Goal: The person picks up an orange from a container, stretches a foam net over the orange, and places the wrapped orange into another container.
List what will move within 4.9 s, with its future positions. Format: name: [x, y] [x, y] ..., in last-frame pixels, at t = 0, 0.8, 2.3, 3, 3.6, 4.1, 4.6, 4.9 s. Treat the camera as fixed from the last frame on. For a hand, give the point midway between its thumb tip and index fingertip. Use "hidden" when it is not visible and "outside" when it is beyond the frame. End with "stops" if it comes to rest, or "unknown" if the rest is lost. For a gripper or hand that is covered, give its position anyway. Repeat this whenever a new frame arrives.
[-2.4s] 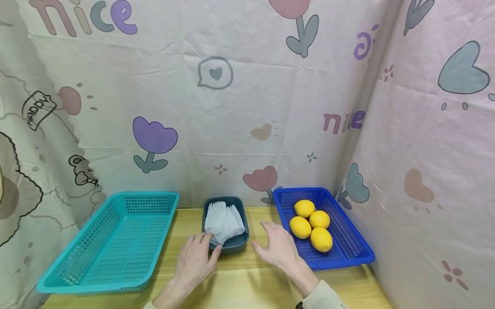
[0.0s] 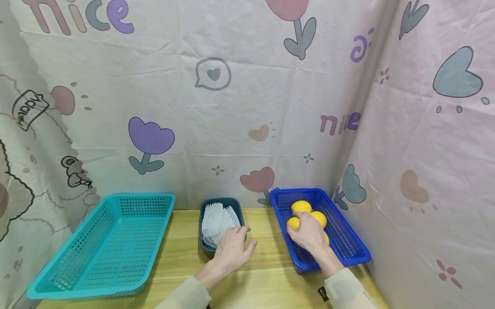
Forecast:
left hand: [247, 238] [256, 238] [266, 241] [268, 240] [269, 241] [273, 236] [277, 230] [276, 228]

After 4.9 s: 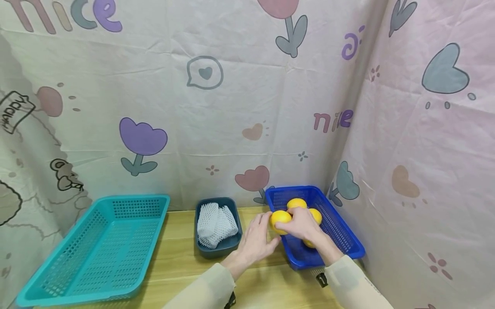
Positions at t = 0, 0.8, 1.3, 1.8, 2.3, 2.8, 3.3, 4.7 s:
orange: [281, 221] [268, 229] [258, 231] [250, 235] [245, 242] [244, 251] [237, 249] [225, 265]
left hand: [271, 227] [264, 232] [254, 234] [246, 238] [241, 246] [239, 255] [229, 256] [219, 268]
right hand: [278, 226] [261, 231] [254, 232] [246, 236] [243, 234] [238, 247] [232, 246] [221, 268]

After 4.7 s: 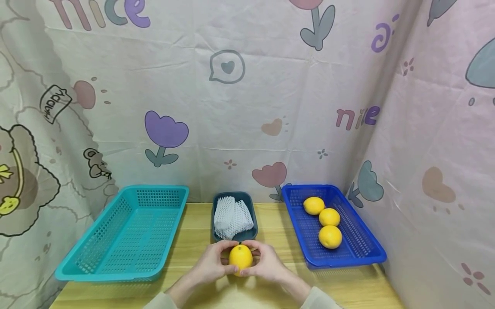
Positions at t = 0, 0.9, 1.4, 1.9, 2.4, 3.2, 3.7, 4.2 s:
orange: [241, 258] [236, 265] stops
left hand: [234, 261] [235, 270] stops
right hand: [236, 261] [231, 271] [239, 260] [242, 242] [242, 226] [241, 215] [236, 215] [234, 217]

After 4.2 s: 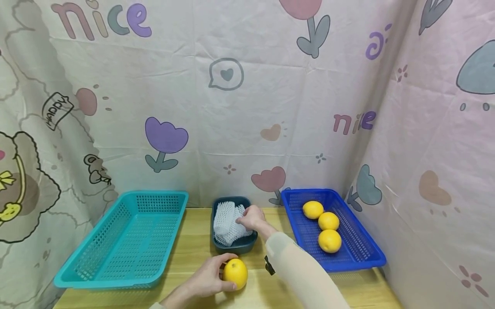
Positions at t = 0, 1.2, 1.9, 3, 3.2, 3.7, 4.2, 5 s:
white foam net sleeve: [238, 224] [237, 221] [238, 212] [242, 202] [239, 204] [237, 206] [235, 213] [236, 214]
left hand: [232, 277] [233, 276] [232, 276] [233, 272] [232, 272] [232, 269] [223, 241] [217, 224]
right hand: [234, 221] [234, 217] [241, 207] [247, 204] [245, 206] [241, 212] [239, 221] [234, 230]

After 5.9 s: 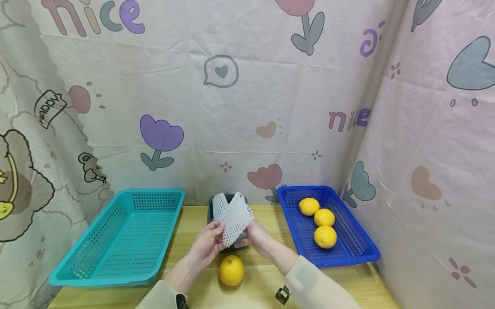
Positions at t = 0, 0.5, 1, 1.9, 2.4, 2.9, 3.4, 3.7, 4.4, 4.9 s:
white foam net sleeve: [234, 220] [228, 227] [230, 229] [231, 237] [232, 243] [230, 251] [231, 255] [231, 256] [231, 260] [231, 262]
left hand: [218, 226] [221, 228] [220, 227] [220, 228] [219, 240] [217, 249] [217, 256] [217, 259] [215, 262] [213, 263]
right hand: [227, 222] [227, 225] [234, 222] [232, 234] [233, 241] [234, 248] [235, 253] [235, 255] [238, 261] [238, 263]

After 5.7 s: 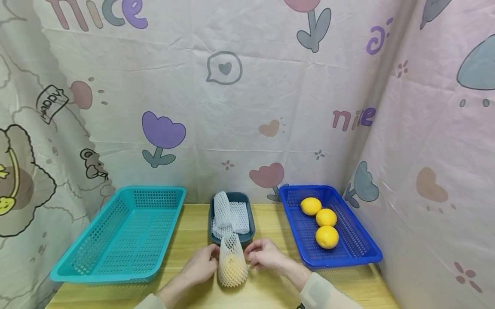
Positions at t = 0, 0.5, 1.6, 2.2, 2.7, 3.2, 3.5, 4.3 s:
orange: [233, 270] [233, 268] [233, 267] [232, 256] [232, 255] [229, 248] [227, 244] [232, 246]
white foam net sleeve: [232, 262] [232, 261] [233, 263] [232, 254] [232, 254] [229, 247] [226, 243] [234, 243]
left hand: [213, 260] [227, 267] [231, 273] [227, 262] [228, 261] [225, 250] [222, 246] [229, 249]
right hand: [240, 261] [231, 266] [229, 276] [230, 262] [230, 263] [229, 256] [233, 245] [224, 244]

